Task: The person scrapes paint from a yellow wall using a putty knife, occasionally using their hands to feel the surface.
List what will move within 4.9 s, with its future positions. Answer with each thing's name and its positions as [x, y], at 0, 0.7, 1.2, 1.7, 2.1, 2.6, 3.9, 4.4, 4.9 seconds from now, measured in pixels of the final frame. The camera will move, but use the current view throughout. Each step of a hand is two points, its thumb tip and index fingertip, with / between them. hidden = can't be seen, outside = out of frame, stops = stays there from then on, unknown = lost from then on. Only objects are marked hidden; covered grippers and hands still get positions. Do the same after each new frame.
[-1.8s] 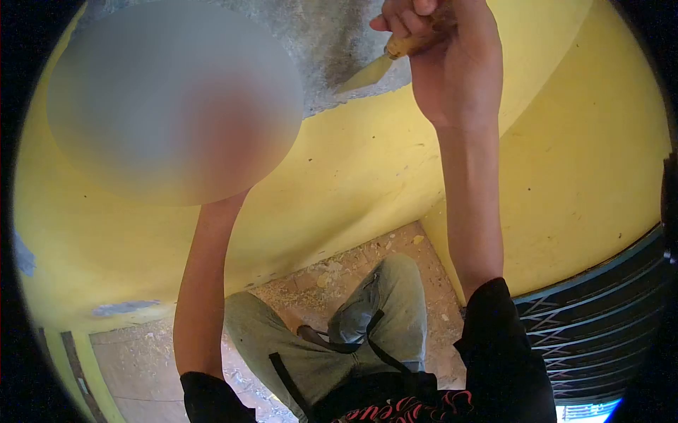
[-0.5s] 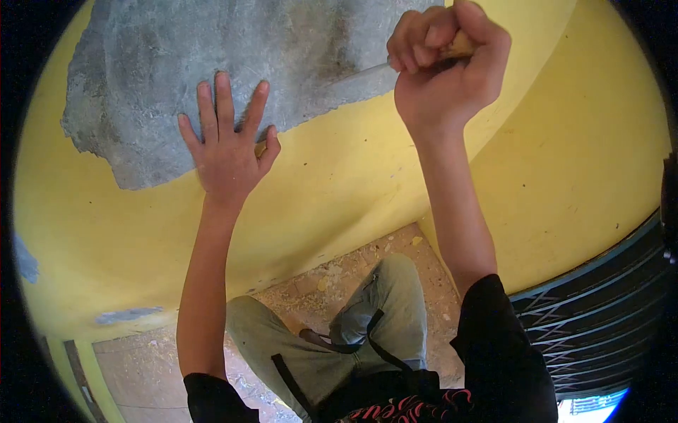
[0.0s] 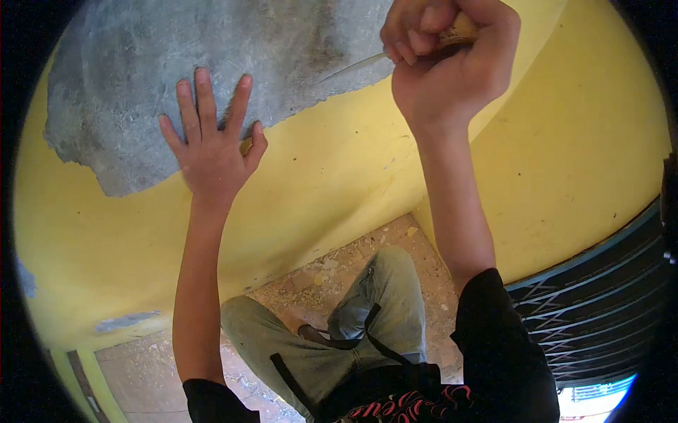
putty knife with wooden handle: [386, 55] [366, 88] [363, 92] [399, 146] [353, 214] [318, 262] [253, 111] outside outside
left hand: [254, 121]/[249, 77] [254, 122]/[249, 75] [255, 122]/[249, 76] [255, 121]/[251, 77] [259, 146]/[248, 107] [335, 283]/[316, 254] [148, 171]/[239, 49] unknown
right hand: outside/[443, 18] [392, 25]/[388, 72] [420, 16]/[401, 75] [431, 78]/[416, 128] [327, 216]/[342, 217] [262, 241]/[268, 238] [244, 243]/[244, 208] [182, 33]/outside outside/[324, 7]

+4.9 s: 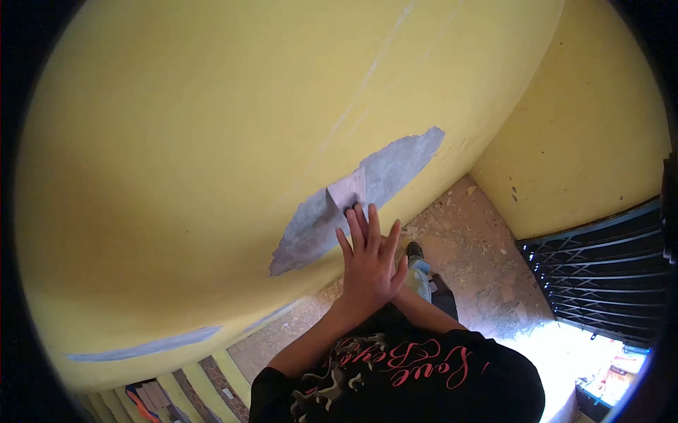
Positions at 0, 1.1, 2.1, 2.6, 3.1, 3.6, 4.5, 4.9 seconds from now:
putty knife with wooden handle: [353, 201] [330, 223] [324, 223] [341, 223] [334, 203] [330, 210] [328, 203] [343, 197]
left hand: [401, 257]/[396, 219] [203, 287]/[179, 263] [201, 275]/[194, 247] stops
right hand: [380, 242]/[394, 213] [329, 254]/[335, 224] [321, 260]/[332, 228] [339, 257]/[344, 229] [322, 248]/[329, 218] [315, 252]/[325, 221] [310, 248]/[322, 215] [327, 243]/[340, 212]

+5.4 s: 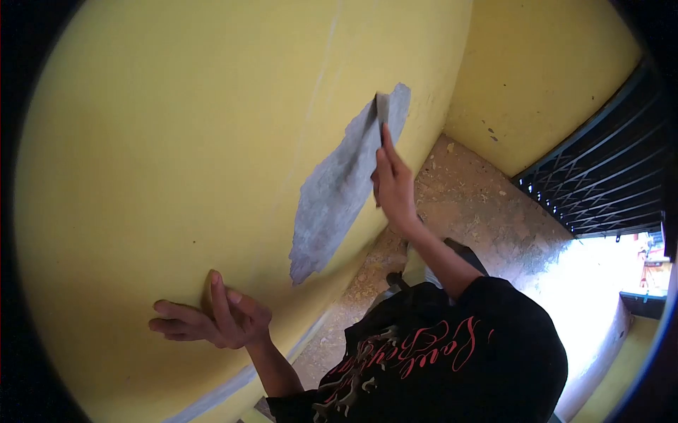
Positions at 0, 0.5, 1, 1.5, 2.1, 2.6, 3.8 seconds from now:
putty knife with wooden handle: [383, 118] [389, 121] [386, 123] [395, 111] [386, 125] [381, 119] [392, 107]
left hand: [223, 294]/[206, 270] [225, 297]/[201, 272] [226, 300]/[196, 279] [213, 315]/[195, 306] [209, 316]/[197, 311] [204, 308]/[182, 303] [206, 303]/[184, 288]
right hand: [378, 154]/[382, 130] [390, 152]/[391, 130] [388, 154]/[390, 130] [387, 142]/[393, 122] [383, 152]/[389, 132] [379, 158]/[383, 132] [391, 140]/[393, 118]

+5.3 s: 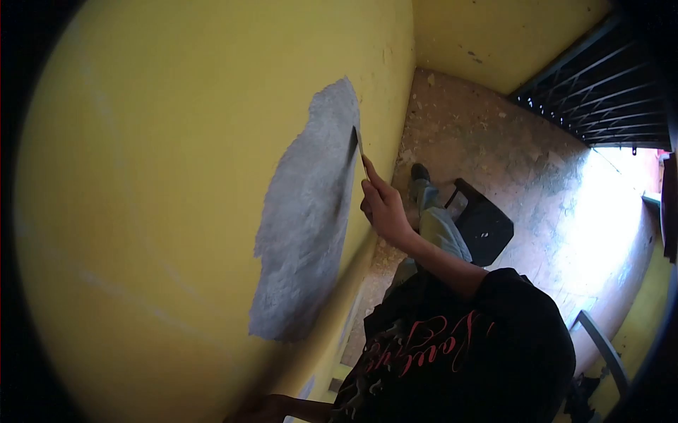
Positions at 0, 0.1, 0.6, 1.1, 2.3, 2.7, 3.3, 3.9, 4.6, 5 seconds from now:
putty knife with wooden handle: [361, 150] [359, 153] [353, 156] [356, 153] [352, 156] [359, 141] [357, 149] [357, 146] [358, 144] [364, 130]
left hand: outside/[231, 418] [240, 422]/[221, 420] [230, 412]/[205, 414] [231, 414]/[203, 422] unknown
right hand: [366, 178]/[366, 155] [364, 188]/[363, 166] [355, 190]/[355, 165] [361, 186]/[357, 163] [356, 186]/[352, 162] [361, 177]/[355, 157] [364, 174]/[357, 156] [361, 178]/[355, 157] [362, 179]/[356, 158] [361, 169]/[358, 148]

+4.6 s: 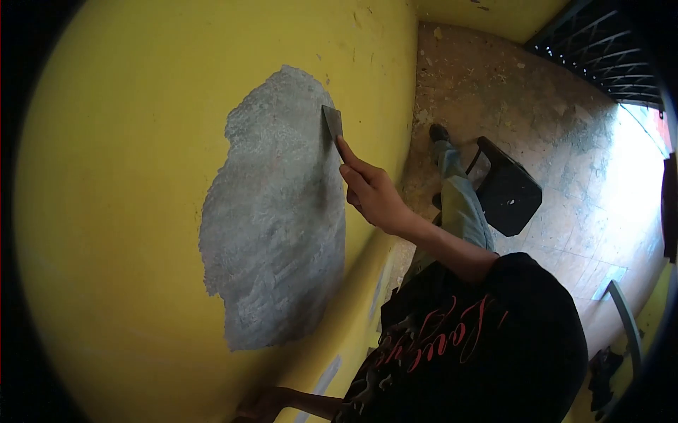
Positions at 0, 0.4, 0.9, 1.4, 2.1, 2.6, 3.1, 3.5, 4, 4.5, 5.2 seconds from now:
putty knife with wooden handle: [337, 131] [343, 113] [340, 124] [336, 117] [337, 121] [324, 115] [325, 110] [330, 97] [325, 108] [321, 119] [327, 103]
right hand: [344, 172]/[339, 146] [344, 159]/[342, 133] [345, 163]/[343, 137] [341, 164]/[337, 132] [348, 155]/[341, 128] [339, 156]/[331, 122] [339, 157]/[330, 126] [347, 132]/[337, 110] [338, 151]/[331, 121] [334, 145]/[326, 118] [337, 147]/[332, 118]

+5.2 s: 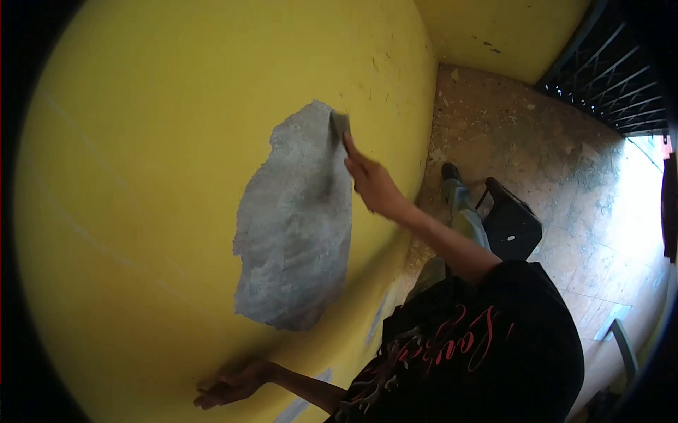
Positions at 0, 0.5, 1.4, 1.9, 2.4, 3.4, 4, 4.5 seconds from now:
putty knife with wooden handle: [344, 131] [342, 131] [349, 141] [349, 132] [342, 131] [339, 142] [339, 122] [346, 112]

